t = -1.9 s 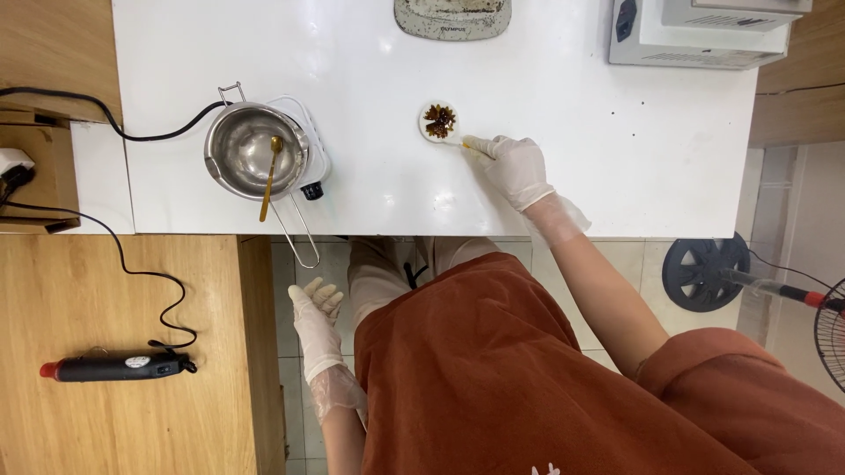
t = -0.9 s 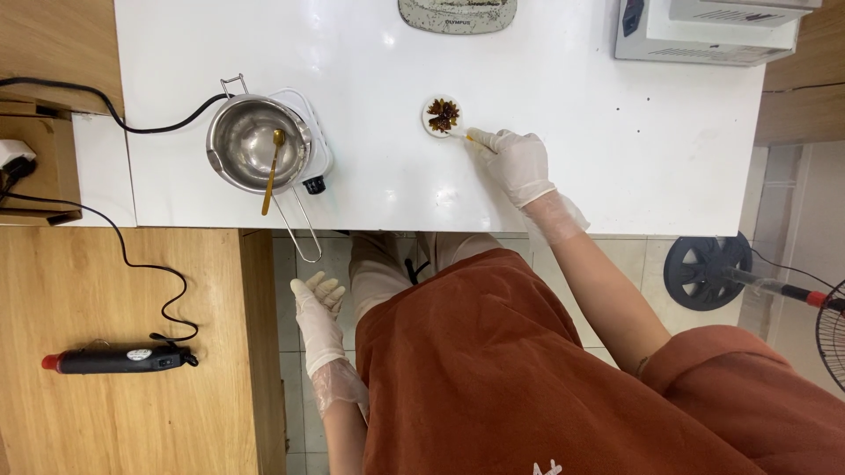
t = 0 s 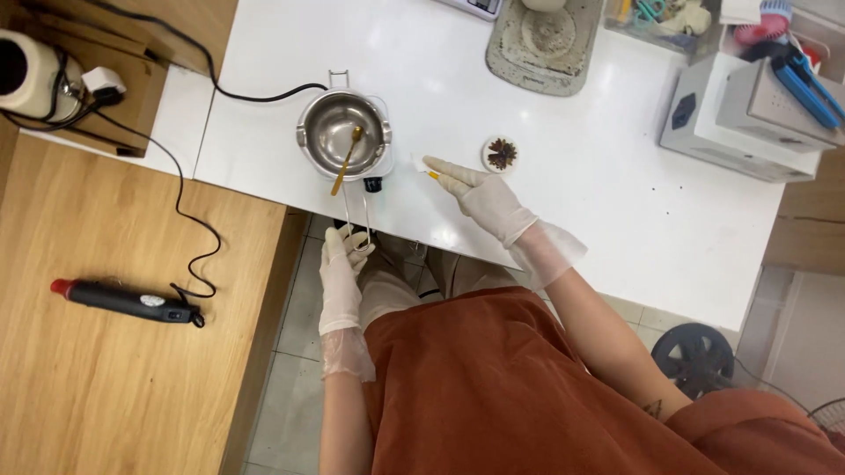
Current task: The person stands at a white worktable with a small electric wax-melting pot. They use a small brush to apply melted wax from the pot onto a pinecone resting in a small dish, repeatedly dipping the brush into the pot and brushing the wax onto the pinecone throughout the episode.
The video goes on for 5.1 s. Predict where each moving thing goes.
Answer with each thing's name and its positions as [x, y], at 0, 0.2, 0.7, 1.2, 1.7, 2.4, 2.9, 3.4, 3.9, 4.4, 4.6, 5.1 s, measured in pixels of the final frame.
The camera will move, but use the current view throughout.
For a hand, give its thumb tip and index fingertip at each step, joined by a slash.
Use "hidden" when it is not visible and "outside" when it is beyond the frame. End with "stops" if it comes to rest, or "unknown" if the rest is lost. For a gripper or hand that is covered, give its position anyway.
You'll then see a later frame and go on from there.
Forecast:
small yellow-handled brush tool: [433, 174] [383, 177] [382, 171] [396, 176] [373, 162] [393, 175] [372, 160] [375, 166] [412, 193] [470, 188] [508, 185] [534, 168]
left hand: [328, 231]/[348, 227] [339, 214]/[359, 210] [338, 203]/[366, 205] [338, 200]/[366, 204] [343, 196]/[368, 200] [345, 197]/[370, 199] [346, 196]/[372, 199] [344, 195]/[371, 198] [344, 195]/[370, 199] [343, 195]/[371, 199] [341, 197]/[370, 201] [348, 195]/[375, 203]
right hand: [439, 180]/[428, 166] [392, 187]/[382, 167] [389, 182]/[372, 161] [395, 184]/[389, 149] [406, 184]/[369, 143] [410, 188]/[388, 157] [377, 171]/[367, 142] [390, 184]/[366, 149] [407, 201]/[402, 176] [477, 196]/[464, 192] [514, 193]/[505, 188] [534, 174]/[534, 166]

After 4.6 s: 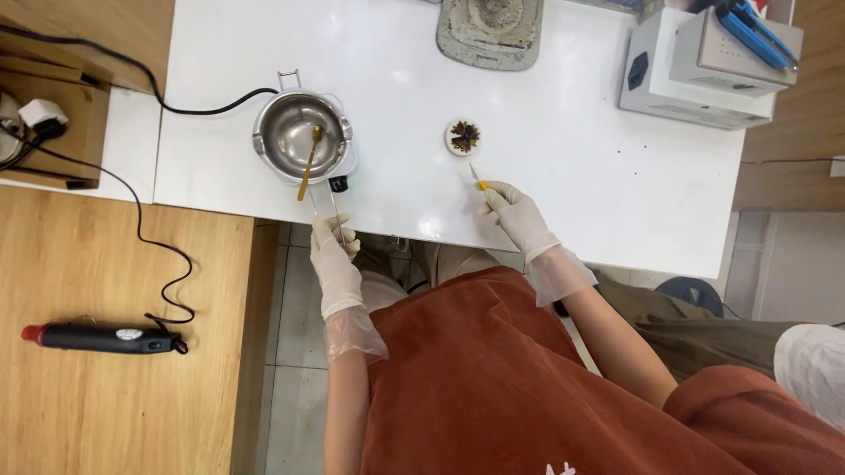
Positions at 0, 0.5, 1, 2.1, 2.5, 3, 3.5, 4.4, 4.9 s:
small yellow-handled brush tool: [481, 185] [505, 164] [505, 156] [502, 158] [504, 153] [505, 142] [428, 159] [352, 172] [362, 177]
left hand: [315, 217]/[345, 217] [321, 214]/[350, 218] [321, 216]/[349, 219] [320, 219]/[348, 223] [318, 219]/[348, 223] [318, 218]/[348, 222] [320, 213]/[347, 211] [328, 205]/[359, 205] [326, 205]/[357, 206]
right hand: [488, 192]/[479, 188] [505, 171]/[505, 162] [509, 164]/[506, 151] [505, 164]/[502, 151] [506, 162]/[503, 148] [507, 151]/[505, 137] [437, 164]/[422, 155] [389, 192]/[349, 158] [396, 195]/[357, 162]

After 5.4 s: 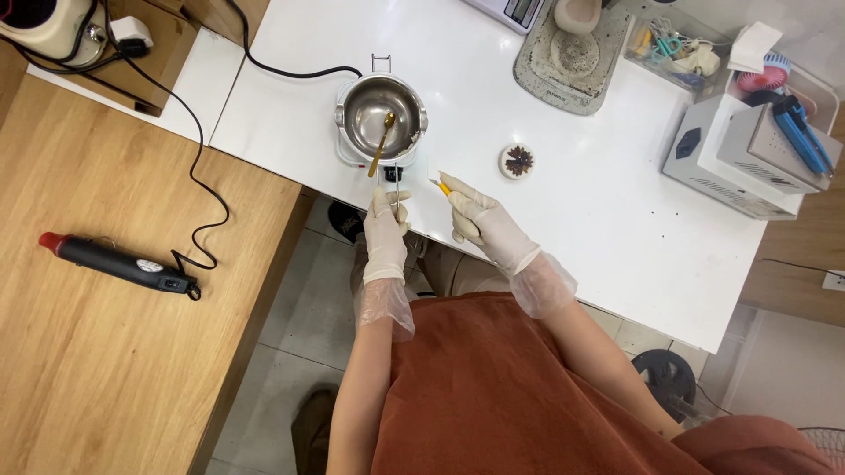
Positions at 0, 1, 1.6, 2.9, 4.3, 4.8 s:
small yellow-handled brush tool: [445, 189] [548, 191] [550, 179] [551, 168] [421, 159] [438, 184]
right hand: [455, 195]/[437, 182] [551, 203]/[548, 187] [555, 194]/[550, 176] [555, 181]/[552, 163] [453, 186]/[424, 143] [459, 203]/[440, 169]

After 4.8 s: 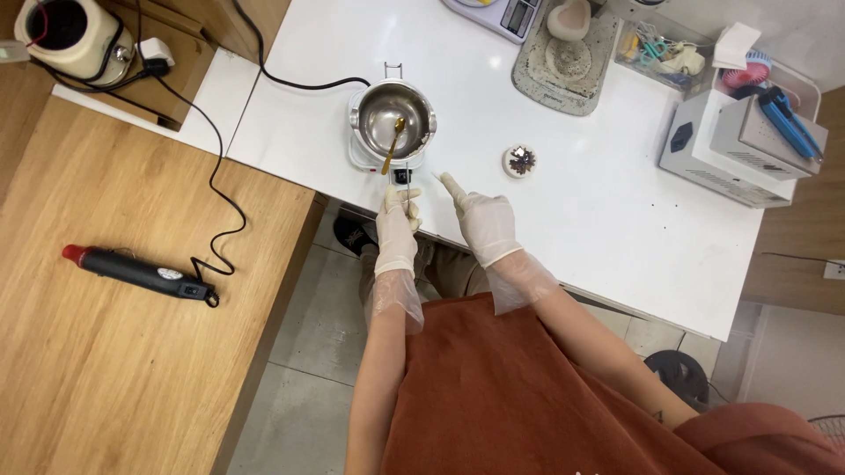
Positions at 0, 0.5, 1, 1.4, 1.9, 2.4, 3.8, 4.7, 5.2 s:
small yellow-handled brush tool: [446, 185] [573, 196] [573, 175] [570, 180] [570, 180] [567, 179] [567, 169] [443, 164] [443, 168]
right hand: [467, 203]/[447, 170] [571, 202]/[569, 186] [578, 186]/[573, 168] [577, 193]/[568, 175] [575, 189]/[566, 173] [572, 188]/[563, 172] [572, 179]/[563, 161] [450, 170]/[433, 151] [447, 173]/[433, 157]

